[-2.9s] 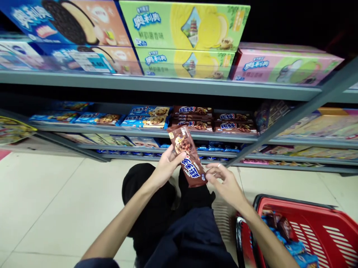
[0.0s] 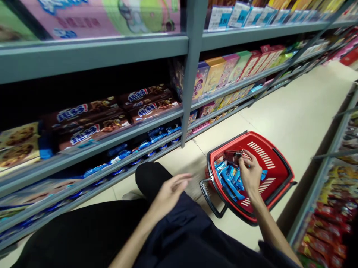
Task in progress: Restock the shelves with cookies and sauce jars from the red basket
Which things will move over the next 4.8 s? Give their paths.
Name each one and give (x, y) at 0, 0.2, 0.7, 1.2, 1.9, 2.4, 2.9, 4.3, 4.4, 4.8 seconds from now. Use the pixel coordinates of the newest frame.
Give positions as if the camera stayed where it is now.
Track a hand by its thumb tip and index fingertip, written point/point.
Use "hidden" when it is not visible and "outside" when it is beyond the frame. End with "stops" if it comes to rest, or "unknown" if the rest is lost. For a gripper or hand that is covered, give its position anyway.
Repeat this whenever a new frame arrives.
brown Chips Ahoy cookie pack: (235, 157) (203, 157) (129, 160) (40, 127) (88, 124) (86, 127) stops
brown Chips Ahoy cookie pack: hidden (232, 161) (232, 161) (232, 161) (232, 161) (233, 162) (234, 163) (138, 192) (112, 199) (68, 120)
left hand: (189, 182)/(191, 175) (206, 171)/(204, 159) (78, 186)/(92, 170) outside (49, 139)/(55, 140) (91, 141)/(85, 128) (106, 155)/(102, 142) (123, 200)/(129, 191) (90, 210)/(101, 196) outside
right hand: (240, 158)/(236, 156) (201, 181)/(196, 168) (162, 146)/(163, 132) (84, 108)/(93, 94) (114, 118)/(116, 112) (179, 128)/(179, 115) (229, 164)/(230, 163) (146, 213)/(124, 220) (146, 188)/(132, 178) (130, 109)/(143, 77)

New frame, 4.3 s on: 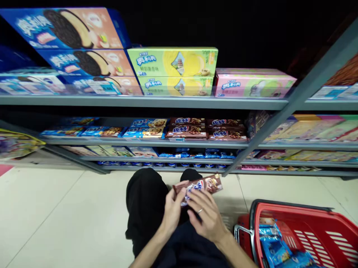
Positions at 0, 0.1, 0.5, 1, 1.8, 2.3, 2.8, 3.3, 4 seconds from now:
brown Chips Ahoy cookie pack: (198, 188) (187, 180) (211, 133) (230, 128) (227, 133) stops
blue and cream cookie pack: hidden hidden hidden hidden hidden (272, 233) (265, 216) (255, 189) (128, 158)
left hand: (185, 187)/(187, 183) (172, 179)/(176, 175) (178, 143)/(168, 126) (210, 133)/(211, 122) (213, 140)/(212, 132) (192, 185)/(195, 181) (192, 191)/(194, 188) (211, 178)/(215, 173) (97, 163)/(106, 160)
right hand: (194, 208)/(187, 199) (206, 189)/(206, 176) (244, 139)/(257, 125) (248, 129)/(255, 123) (240, 148)/(245, 136) (285, 249)/(290, 254) unknown

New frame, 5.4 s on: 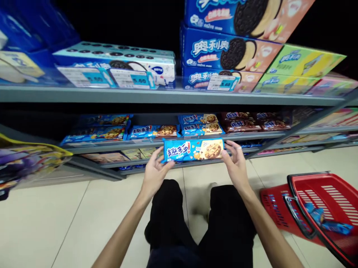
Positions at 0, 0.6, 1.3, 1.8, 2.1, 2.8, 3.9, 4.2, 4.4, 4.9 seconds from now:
blue and cream cookie pack: (194, 150) (201, 115) stops
blue chocolate chip cookie pack: hidden hidden hidden hidden hidden hidden (289, 226) (286, 223) (285, 221) (277, 211)
red shopping basket: (323, 212) (323, 212) (323, 212) (323, 212) (323, 212) (323, 212) (299, 222) stops
left hand: (174, 159)/(165, 145) (187, 121)/(184, 118) (185, 125)/(181, 118) (181, 138)/(181, 135) (184, 137)/(184, 136) (184, 142)/(183, 141) (189, 199)/(186, 196) (186, 199)/(183, 197) (187, 196)/(184, 193) (267, 224)/(285, 212)
right hand: (223, 149)/(226, 141) (215, 119)/(218, 113) (230, 125)/(231, 116) (214, 147)/(212, 143) (202, 136)/(199, 136) (221, 143)/(217, 140) (263, 222)/(260, 226) unknown

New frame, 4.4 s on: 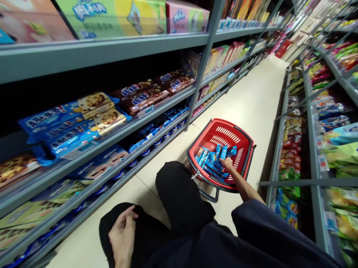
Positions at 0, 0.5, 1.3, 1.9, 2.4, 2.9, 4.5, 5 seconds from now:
blue chocolate chip cookie pack: (214, 160) (193, 167) hidden outside outside outside stops
left hand: (132, 210)/(133, 207) (193, 182)/(197, 164) unknown

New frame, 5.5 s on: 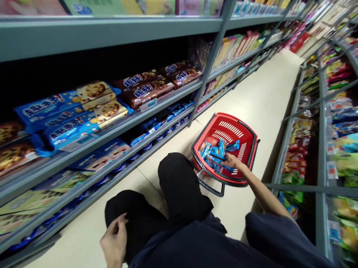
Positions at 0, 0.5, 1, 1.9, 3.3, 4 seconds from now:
blue and cream cookie pack: (218, 154) (175, 181) (116, 215) (85, 194) (77, 158) (80, 115)
left hand: (123, 217)/(125, 214) (122, 197)/(148, 175) outside/(101, 225) (24, 237)/(17, 219) (54, 193)/outside (76, 135)/(49, 118)
right hand: (220, 162)/(224, 158) (190, 177)/(171, 181) (125, 199)/(130, 165) (134, 164)/(138, 150) (124, 144)/(136, 126) (110, 113)/(99, 96)

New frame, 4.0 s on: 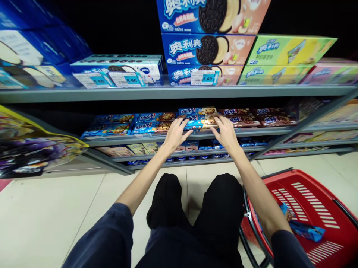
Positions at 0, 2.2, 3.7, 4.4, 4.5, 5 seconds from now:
blue rainbow chip cookie pack: hidden (288, 210) (149, 156) (114, 119) (112, 112) (112, 116)
left hand: (193, 131)/(189, 119) (193, 188)/(193, 187) (115, 179)/(103, 165) (82, 127)/(80, 119) (86, 113)/(85, 110) (93, 115)/(92, 113)
right hand: (212, 128)/(212, 117) (286, 211)/(282, 212) (166, 167)/(175, 146) (124, 124)/(128, 113) (121, 114)/(125, 107) (123, 119)/(123, 112)

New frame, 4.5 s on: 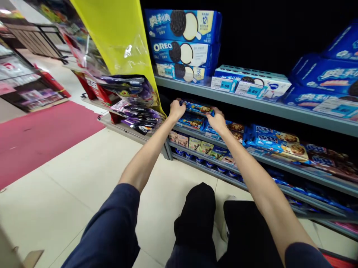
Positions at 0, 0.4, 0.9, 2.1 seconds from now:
blue rainbow chip cookie pack: (197, 109) (192, 111) (209, 115) hidden
left hand: (184, 104)/(183, 102) (183, 106)/(182, 104) (203, 188)/(205, 187) (230, 200)/(227, 198)
right hand: (208, 113)/(210, 108) (203, 117)/(203, 111) (313, 261)/(314, 254) outside

